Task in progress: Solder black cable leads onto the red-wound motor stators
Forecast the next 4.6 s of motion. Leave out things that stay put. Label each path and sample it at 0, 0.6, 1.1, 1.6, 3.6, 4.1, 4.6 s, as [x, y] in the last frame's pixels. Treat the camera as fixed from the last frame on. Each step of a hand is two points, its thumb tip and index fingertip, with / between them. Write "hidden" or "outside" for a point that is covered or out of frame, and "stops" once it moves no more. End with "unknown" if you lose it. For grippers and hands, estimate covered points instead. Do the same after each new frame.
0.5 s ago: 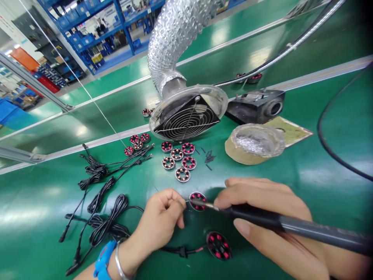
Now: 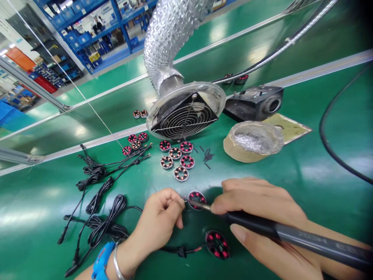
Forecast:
soldering iron: [275, 231] [281, 224] [226, 224] [223, 234] hidden hidden [196, 205]
red-wound motor stator: [197, 201] [197, 201] hidden hidden [193, 196] [194, 199] [177, 206]
bundled black cable: [108, 221] [109, 220] [104, 223] [104, 224] [108, 221] [105, 224] [96, 234]
thin silver solder wire: [93, 107] [92, 110] [94, 106] [96, 107] [95, 108] [96, 104] [82, 85]
left hand: [182, 200]/[183, 211] [183, 199]/[182, 210] [185, 200]/[184, 214] [189, 202]/[184, 216] [184, 197]/[179, 209] [183, 201]/[180, 211] [170, 201]/[172, 204]
right hand: [235, 218]/[217, 221] [227, 203]/[209, 190] [198, 203]/[187, 210] [199, 214]/[186, 224] unknown

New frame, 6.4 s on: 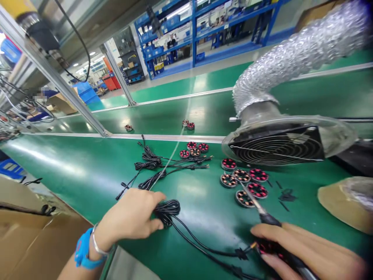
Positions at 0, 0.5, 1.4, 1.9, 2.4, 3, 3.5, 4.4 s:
soldering iron: [267, 229] [249, 221] [193, 104] [212, 131] [338, 258] [353, 267] [286, 246] [290, 263]
red-wound motor stator: [249, 226] [233, 233] [184, 108] [193, 110] stops
red-wound motor stator: [265, 265] [239, 243] [183, 113] [191, 113] stops
bundled black cable: [163, 208] [137, 196] [164, 111] stops
bundled black cable: [163, 219] [144, 209] [158, 106] [158, 106] [158, 106] [158, 106] [158, 106] hidden
red-wound motor stator: [191, 126] [191, 126] [171, 126] [169, 146] [244, 213] [244, 213] [243, 212] [248, 236]
thin silver solder wire: [181, 140] [181, 140] [181, 140] [181, 140] [181, 140] [189, 119] [229, 113] [231, 95]
left hand: [163, 221]/[167, 203] [131, 204]/[130, 205] [173, 124]/[172, 121] [178, 143]/[168, 142] [235, 221]/[227, 182] [181, 187]/[169, 180] [198, 203]/[205, 188] [249, 224]/[235, 228]

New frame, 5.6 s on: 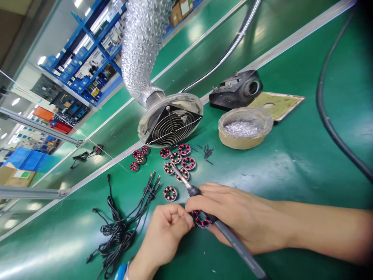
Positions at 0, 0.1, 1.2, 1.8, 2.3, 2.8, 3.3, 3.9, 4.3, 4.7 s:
soldering iron: [220, 226] [220, 226] [219, 225] [219, 226] [217, 224] [215, 209] [217, 210] [211, 240] [215, 216] [209, 225]
red-wound motor stator: [202, 218] [201, 217] [201, 217] [201, 218] [200, 218] [204, 210] [198, 210] [195, 207] stops
bundled black cable: [118, 247] [118, 247] [118, 247] [118, 247] [118, 247] [118, 247] [120, 257] [115, 265] [130, 256] [132, 255]
thin silver solder wire: [87, 138] [86, 137] [94, 135] [99, 134] [86, 150] [99, 132] [84, 122] [54, 132] [88, 124] [97, 134]
left hand: [194, 214]/[185, 230] [192, 215]/[183, 227] [200, 226]/[189, 232] [195, 214]/[186, 228] [200, 229]/[193, 237] [148, 204]/[151, 207] [165, 228]/[160, 233] [183, 231]/[201, 260] [187, 214]/[192, 233] [186, 214]/[186, 223]
right hand: [211, 222]/[195, 221] [211, 221]/[193, 218] [212, 220]/[194, 219] [212, 220]/[191, 216] [211, 218]/[193, 220] [208, 213]/[188, 202] [205, 213]/[185, 199] [198, 251]/[188, 267] [194, 214]/[183, 205] [194, 219]/[182, 221]

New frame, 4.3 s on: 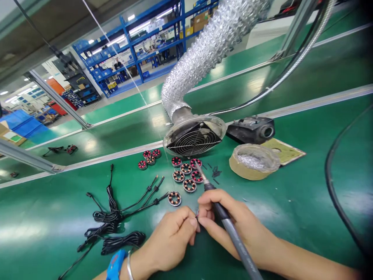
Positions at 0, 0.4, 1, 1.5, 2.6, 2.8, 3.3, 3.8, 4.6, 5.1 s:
soldering iron: [227, 222] [221, 227] [224, 221] [223, 223] [262, 203] [261, 205] [265, 224] [263, 221] [226, 222] [225, 222]
thin silver solder wire: [149, 111] [149, 120] [137, 122] [138, 122] [140, 128] [140, 129] [141, 130] [140, 130] [136, 129] [134, 129]
left hand: [197, 215]/[196, 234] [192, 216]/[189, 225] [194, 222]/[192, 230] [193, 214]/[191, 221] [190, 206]/[190, 212] [190, 206]/[190, 212] [189, 206]/[191, 214] [189, 206]/[190, 213] [195, 209]/[193, 221] [193, 207]/[190, 217]
right hand: [204, 216]/[200, 205] [204, 220]/[197, 218] [204, 212]/[196, 210] [201, 208]/[195, 211] [227, 200]/[221, 200] [227, 204]/[220, 201] [232, 216]/[221, 211] [232, 211]/[218, 201] [203, 209]/[191, 206] [206, 210]/[193, 203]

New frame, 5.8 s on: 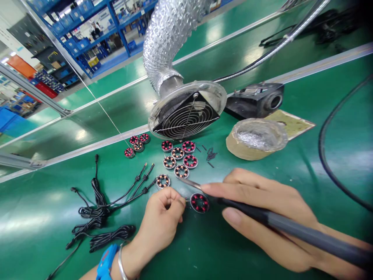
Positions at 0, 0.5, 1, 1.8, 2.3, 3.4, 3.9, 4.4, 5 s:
soldering iron: [271, 219] [283, 227] [287, 234] [229, 226] [230, 229] [275, 221] [292, 211] [292, 213] [305, 222]
thin silver solder wire: [105, 111] [104, 112] [104, 114] [98, 108] [98, 105] [97, 107] [98, 109] stops
left hand: [184, 199]/[182, 209] [184, 200]/[183, 210] [184, 200]/[182, 210] [189, 202]/[187, 220] [193, 203]/[189, 222] [189, 199]/[181, 212] [190, 199]/[182, 213] stops
right hand: [225, 206]/[203, 190] [240, 218]/[227, 217] [244, 219]/[228, 215] [201, 204]/[188, 209] [203, 209]/[191, 214] [222, 203]/[202, 187] [241, 210]/[235, 211] [246, 213]/[236, 213] [253, 214]/[241, 215]

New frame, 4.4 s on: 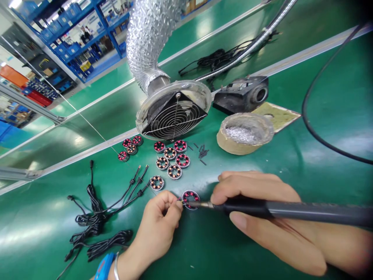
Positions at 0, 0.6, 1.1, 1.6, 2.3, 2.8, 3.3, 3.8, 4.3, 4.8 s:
soldering iron: [273, 209] [282, 218] [279, 214] [277, 211] [204, 215] [200, 220] [197, 222] [198, 208] [195, 215] [203, 207]
red-wound motor stator: [191, 200] [191, 200] [190, 200] [190, 200] [190, 213] [188, 220] [196, 234] [205, 250] stops
copper and red motor stator: [174, 172] [174, 172] [174, 172] [174, 172] [174, 172] [174, 172] [174, 172] [177, 189] [180, 204] [181, 199]
bundled black cable: [110, 244] [110, 244] [109, 246] [101, 250] [102, 247] [101, 249] [89, 258] [82, 265] stops
thin silver solder wire: [85, 119] [83, 118] [81, 114] [75, 112] [76, 108] [95, 110] [118, 105] [70, 116] [89, 118] [66, 119]
left hand: [183, 199]/[176, 214] [183, 197]/[176, 213] [183, 199]/[176, 214] [177, 200]/[175, 210] [182, 208]/[181, 221] [178, 218]/[180, 230] [177, 253]/[191, 248] [152, 198]/[164, 199] [167, 208]/[171, 206] [164, 196]/[157, 210]

